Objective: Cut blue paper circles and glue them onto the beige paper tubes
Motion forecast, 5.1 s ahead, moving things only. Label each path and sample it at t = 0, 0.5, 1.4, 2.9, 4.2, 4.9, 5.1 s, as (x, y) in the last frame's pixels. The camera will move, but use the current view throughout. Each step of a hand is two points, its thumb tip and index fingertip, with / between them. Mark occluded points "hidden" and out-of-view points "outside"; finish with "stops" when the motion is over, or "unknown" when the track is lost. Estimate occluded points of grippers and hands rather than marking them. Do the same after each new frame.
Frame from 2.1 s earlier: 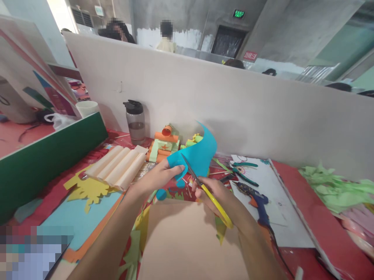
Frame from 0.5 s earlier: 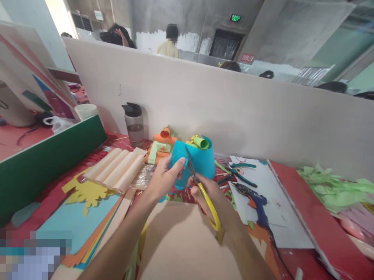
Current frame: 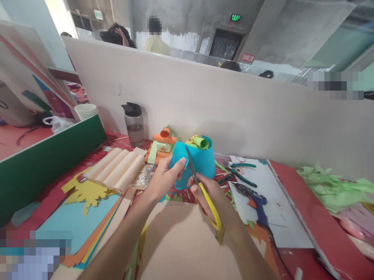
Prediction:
scissors with yellow and red handles: (200, 185) (202, 186) (202, 188) (201, 187) (202, 189) (254, 183) (240, 182)
large blue paper sheet: (199, 163) (199, 165) (200, 168) (219, 185) (214, 183) (199, 215) (198, 213)
left hand: (189, 158)/(181, 172) (187, 161)/(179, 173) (187, 167)/(178, 177) (185, 160)/(177, 176) (186, 172)/(182, 185) (180, 183)/(173, 190) (181, 184)/(178, 182)
right hand: (189, 183)/(189, 189) (190, 186)/(192, 191) (187, 189)/(194, 196) (190, 182)/(192, 193) (188, 193)/(193, 198) (237, 174)/(233, 183) (230, 181)/(232, 181)

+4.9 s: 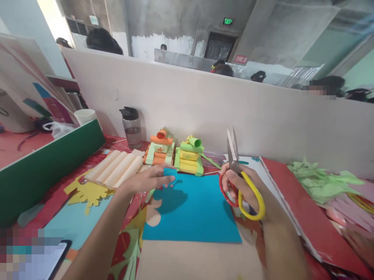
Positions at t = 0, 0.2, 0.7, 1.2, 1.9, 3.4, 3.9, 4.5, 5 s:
scissors with yellow and red handles: (238, 176) (231, 178) (226, 181) (235, 179) (227, 189) (193, 180) stops
large blue paper sheet: (193, 208) (193, 208) (193, 215) (198, 230) (193, 250) stops
blue paper circle: hidden hidden hidden hidden (185, 206) (175, 154) stops
left hand: (176, 180)/(169, 187) (177, 181)/(175, 181) (181, 181)/(174, 186) (188, 195)/(178, 199) (191, 214)/(179, 213) (178, 155)/(178, 162) (182, 156)/(181, 166) stops
right hand: (223, 169)/(222, 177) (221, 177)/(224, 177) (219, 181)/(221, 174) (227, 179)/(231, 179) (216, 194)/(218, 190) (185, 179)/(181, 181) (182, 177)/(180, 181) (180, 180)/(178, 180) (181, 179)/(182, 185)

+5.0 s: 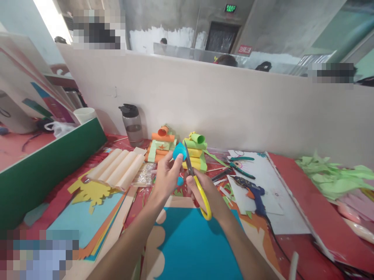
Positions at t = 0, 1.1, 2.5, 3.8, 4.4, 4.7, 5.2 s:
blue paper circle: (180, 152) (181, 154) (177, 156) (175, 156) (176, 157) stops
left hand: (185, 154)/(184, 164) (185, 155)/(182, 166) (182, 155)/(178, 167) (178, 153)/(178, 167) stops

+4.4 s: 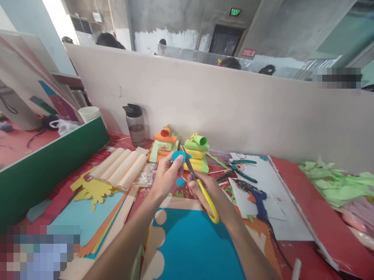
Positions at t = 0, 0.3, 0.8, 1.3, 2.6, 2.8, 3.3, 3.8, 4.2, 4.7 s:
scissors with yellow and red handles: (198, 181) (200, 182) (201, 183) (203, 183) (205, 184) (206, 184) (206, 184) (213, 184) (209, 219) (210, 222)
blue paper circle: (178, 158) (178, 158) (178, 160) (180, 163) (182, 166) (182, 165) (182, 167) (178, 161) (171, 168) (164, 183)
left hand: (183, 155)/(180, 169) (183, 156)/(180, 169) (184, 157)/(179, 171) (186, 162)/(179, 173) (190, 164)/(182, 175) (190, 164)/(183, 175) (189, 166)/(184, 176) (183, 159)/(183, 171) (176, 167)/(168, 175) (161, 181)/(163, 180)
right hand: (185, 182)/(191, 188) (187, 182)/(192, 187) (187, 183)/(192, 187) (190, 186)/(198, 190) (196, 186)/(200, 191) (196, 185)/(198, 191) (194, 188)/(200, 192) (201, 189)/(204, 188) (221, 223)/(204, 218) (224, 223)/(207, 217)

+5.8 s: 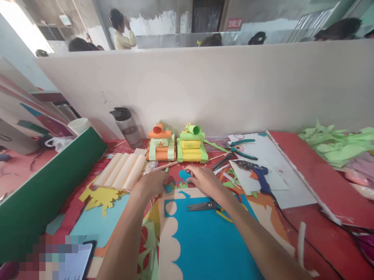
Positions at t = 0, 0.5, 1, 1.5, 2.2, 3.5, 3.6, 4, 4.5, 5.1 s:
blue paper circle: hidden (159, 175) (167, 175) (168, 172) (175, 163) (183, 163) (184, 162) (185, 163) (185, 165) (184, 182)
blue paper circle: (169, 187) hidden hidden hidden (176, 168) (183, 163) (184, 163) (185, 164) (185, 166) (184, 183)
blue paper circle: (184, 175) (183, 175) (183, 176) (183, 177) (186, 168) (186, 164) (185, 164) (186, 164) (186, 166) (185, 182)
left hand: (160, 190)/(165, 186) (155, 173)/(157, 175) (161, 176)/(161, 179) (164, 172)/(164, 174) (175, 164)/(173, 168) (181, 167)/(188, 155) (181, 167)/(187, 155) (182, 167)/(188, 156) (181, 169)/(188, 157) (123, 163)/(115, 162)
right hand: (189, 178)/(184, 171) (186, 175)/(183, 173) (186, 177)/(185, 174) (187, 178)/(185, 174) (185, 170)/(184, 170) (184, 166)/(181, 163) (185, 165)/(183, 163) (189, 163)/(184, 162) (188, 162)/(184, 164) (187, 178)/(184, 179)

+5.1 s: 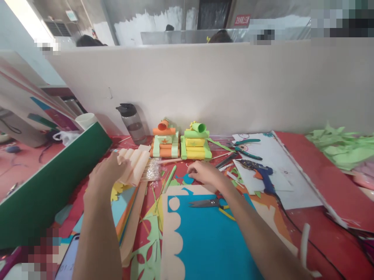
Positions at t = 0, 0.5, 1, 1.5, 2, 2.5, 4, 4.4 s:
blue paper circle: (188, 179) (188, 179) (188, 179) (188, 179) (188, 178) (186, 175) (179, 157) (210, 169)
row of joined beige paper tubes: (132, 166) (133, 168) (147, 161) (198, 149) (236, 151) (239, 149) (194, 180) (212, 175)
left hand: (128, 158)/(120, 158) (127, 162)/(116, 156) (138, 151)/(136, 140) (155, 149)/(158, 146) (187, 182)/(190, 173) (184, 174)/(186, 173) (180, 156)/(182, 156) (205, 169)/(214, 167)
right hand: (190, 175)/(188, 176) (190, 173)/(187, 172) (171, 181)/(165, 155) (209, 150)/(211, 145) (247, 146)/(246, 143) (249, 142)/(247, 140) (213, 190)/(202, 172) (220, 185)/(207, 170)

